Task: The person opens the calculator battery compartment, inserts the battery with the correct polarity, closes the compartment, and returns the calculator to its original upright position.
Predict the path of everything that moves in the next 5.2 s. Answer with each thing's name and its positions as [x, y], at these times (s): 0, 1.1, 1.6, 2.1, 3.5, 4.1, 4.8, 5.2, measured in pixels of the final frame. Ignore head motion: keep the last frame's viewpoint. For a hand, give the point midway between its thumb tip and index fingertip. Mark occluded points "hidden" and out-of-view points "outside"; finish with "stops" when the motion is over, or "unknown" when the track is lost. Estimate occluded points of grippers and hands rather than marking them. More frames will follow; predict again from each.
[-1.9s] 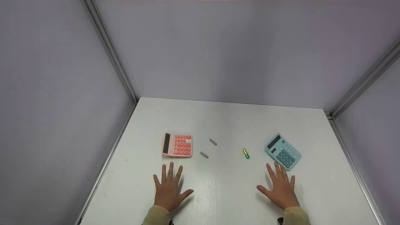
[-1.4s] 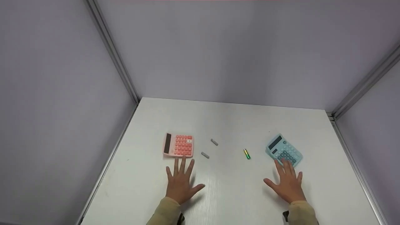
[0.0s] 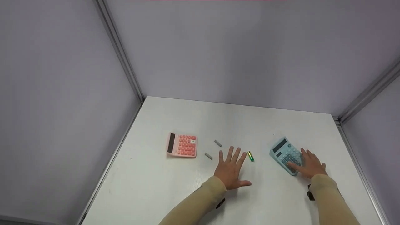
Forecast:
blue calculator: [288, 155] [286, 157] [281, 163] [276, 168] [272, 173] stops
left hand: [247, 168] [255, 170] [257, 174] [259, 178] [263, 188] [256, 182] stops
right hand: [296, 156] [292, 160] [288, 165] [282, 169] [276, 177] [278, 176] [280, 161] [278, 161]

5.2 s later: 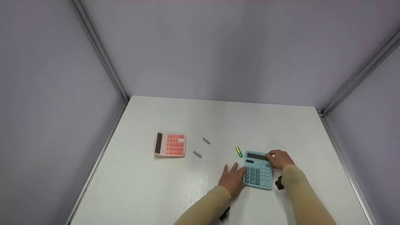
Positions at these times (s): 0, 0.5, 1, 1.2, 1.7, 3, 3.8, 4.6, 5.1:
blue calculator: [258, 170] [256, 169] [253, 166] [252, 165] [252, 163] [247, 160] [240, 162] [234, 170] [233, 174]
blue battery cover: hidden hidden hidden hidden hidden hidden [243, 162] [237, 169] [237, 174]
right hand: [266, 155] [265, 156] [264, 154] [263, 153] [263, 149] [260, 151] [254, 159] [247, 170] [246, 176]

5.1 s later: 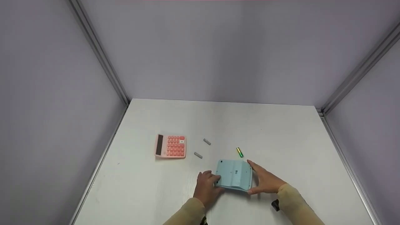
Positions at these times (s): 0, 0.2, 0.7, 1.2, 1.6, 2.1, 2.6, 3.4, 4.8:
left hand: [222, 183] [222, 183] [221, 182] [222, 182] [222, 183] [222, 185] [224, 177] stops

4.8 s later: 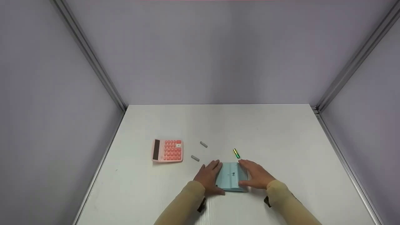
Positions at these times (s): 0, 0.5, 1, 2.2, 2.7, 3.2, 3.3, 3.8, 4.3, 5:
right hand: [238, 172] [232, 169] [230, 171] [229, 168] [231, 169] [231, 169] [231, 169] [232, 167] [232, 167] [235, 171]

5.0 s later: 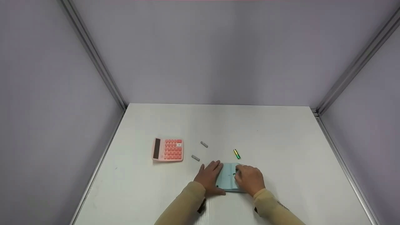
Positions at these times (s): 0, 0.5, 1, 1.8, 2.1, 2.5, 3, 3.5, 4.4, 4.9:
blue battery cover: [238, 173] [239, 174] [240, 172] [245, 166] [253, 161] [264, 158] [272, 156] [273, 153] [269, 152] [268, 152]
right hand: [236, 171] [237, 174] [238, 169] [244, 165] [253, 160] [265, 158] [272, 155] [274, 154] [270, 155] [268, 154]

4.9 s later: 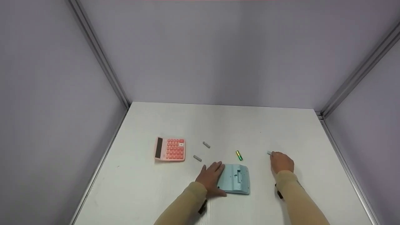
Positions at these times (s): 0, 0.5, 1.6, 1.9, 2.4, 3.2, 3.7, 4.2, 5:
right hand: [271, 156] [272, 155] [272, 153] [274, 153] [269, 151] [252, 149] [244, 148] [239, 152] [239, 157]

